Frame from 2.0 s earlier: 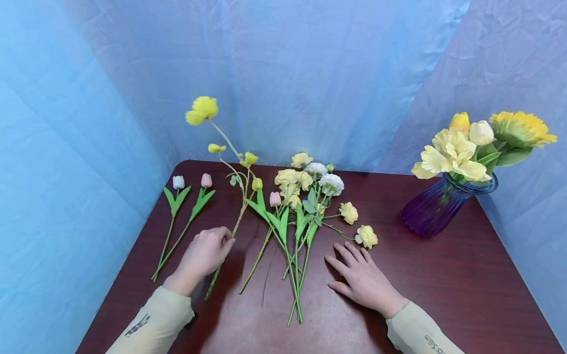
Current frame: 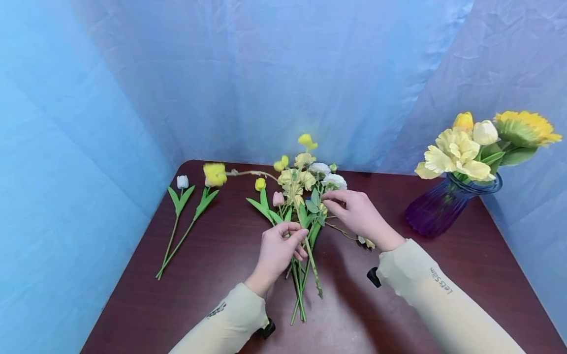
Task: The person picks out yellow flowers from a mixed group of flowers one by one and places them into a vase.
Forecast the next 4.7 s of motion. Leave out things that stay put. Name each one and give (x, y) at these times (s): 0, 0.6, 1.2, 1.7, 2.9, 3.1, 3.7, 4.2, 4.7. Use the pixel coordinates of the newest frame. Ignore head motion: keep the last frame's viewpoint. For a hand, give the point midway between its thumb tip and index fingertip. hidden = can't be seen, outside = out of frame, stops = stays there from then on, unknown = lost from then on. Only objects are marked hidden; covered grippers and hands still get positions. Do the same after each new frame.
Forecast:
branching yellow poppy stem: (296, 202) (300, 214) (300, 212) (301, 213) (315, 183) (344, 165) (409, 135) (485, 114) (541, 109)
left hand: (308, 229) (325, 253) (260, 243) (247, 246) stops
right hand: (323, 200) (327, 216) (318, 221) (307, 225) (330, 189) (353, 172) (417, 144) (484, 125) (531, 119)

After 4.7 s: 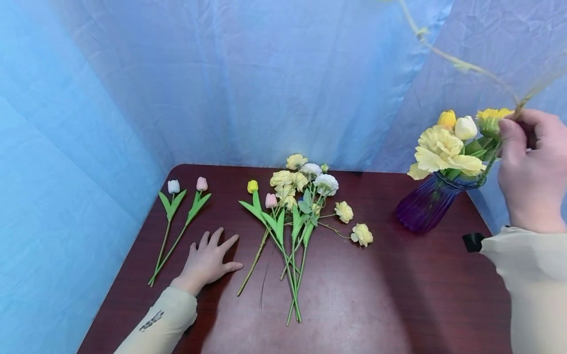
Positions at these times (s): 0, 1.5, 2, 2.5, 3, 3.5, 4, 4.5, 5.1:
branching yellow poppy stem: (518, 106) (494, 167) (489, 169) stops
pink tulip: (283, 247) (283, 247) (283, 247) (282, 247) (277, 238) (231, 217) (207, 227) (202, 234) (202, 234)
right hand: (509, 116) (483, 176) (457, 193) (365, 222) (329, 259) (323, 265) (309, 249) (291, 238) (280, 237)

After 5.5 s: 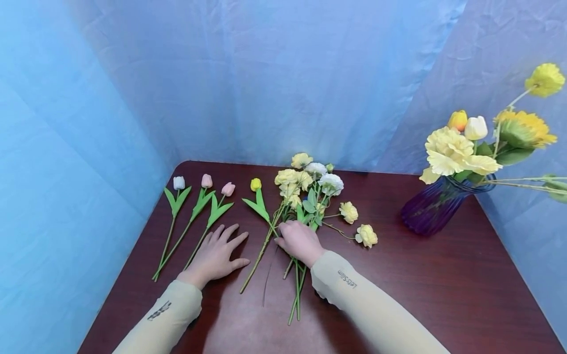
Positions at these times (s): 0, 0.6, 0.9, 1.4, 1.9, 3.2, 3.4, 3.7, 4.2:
bright yellow tulip: (274, 229) (275, 219) (281, 203) (319, 180) (403, 161) (514, 165) (506, 167) (494, 171) (485, 181)
right hand: (280, 239) (280, 226) (285, 212) (327, 189) (408, 165) (490, 177) (488, 182) (494, 182) (488, 188)

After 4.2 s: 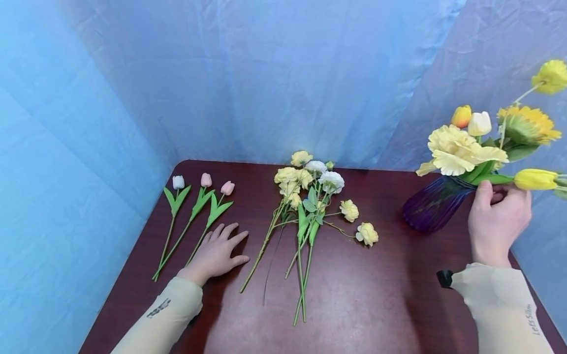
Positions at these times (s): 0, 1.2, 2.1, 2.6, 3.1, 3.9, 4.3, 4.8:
right hand: (491, 186) (387, 216) (295, 233) (267, 236) (268, 238) (277, 240) (305, 238) (309, 251)

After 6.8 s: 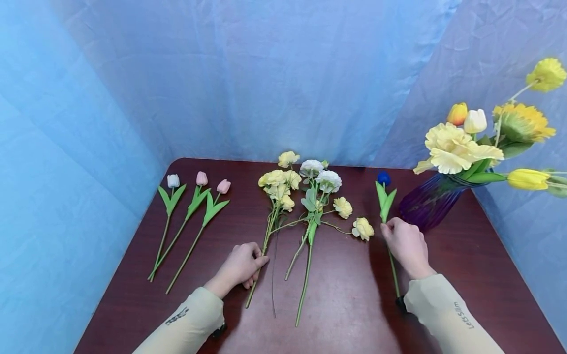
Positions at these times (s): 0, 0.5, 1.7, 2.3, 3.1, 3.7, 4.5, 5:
pale yellow rose spray: (273, 210) (274, 210) (274, 207) (266, 203) (261, 202) (264, 202) stops
blue tulip: (384, 225) (389, 233) stops
white flower sprig: (315, 200) (315, 200) (319, 200) (354, 196) (370, 204) stops
pale yellow tulip: (311, 243) (311, 243) (311, 243) (311, 243) (311, 243) (311, 243) (315, 240) (330, 228)
left hand: (266, 261) (265, 260) (267, 257) (261, 253) (256, 252) (258, 252) stops
right hand: (384, 227) (389, 229) (314, 243) (355, 237) (391, 245) (342, 241) (314, 245) (331, 231)

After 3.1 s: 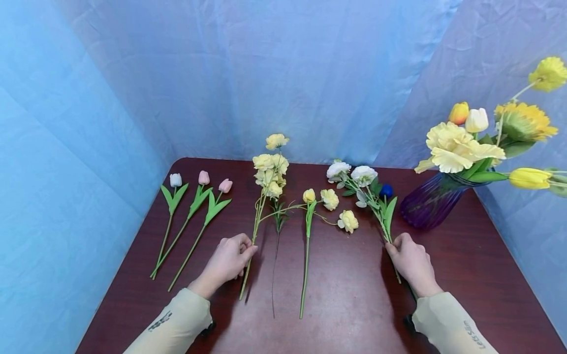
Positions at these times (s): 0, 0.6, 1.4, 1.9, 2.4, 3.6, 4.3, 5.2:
pale yellow rose spray: (262, 201) (265, 201) (267, 203) (267, 205) (267, 206) (272, 210) stops
pale yellow tulip: (308, 237) (308, 237) (315, 239) (330, 227) (364, 195) (497, 128) (501, 131) (489, 160)
left hand: (257, 251) (259, 251) (262, 253) (261, 255) (261, 257) (272, 263) (263, 253) unknown
right hand: (392, 245) (343, 240) (315, 245) (332, 230) (366, 197) (501, 127) (509, 127) (490, 168)

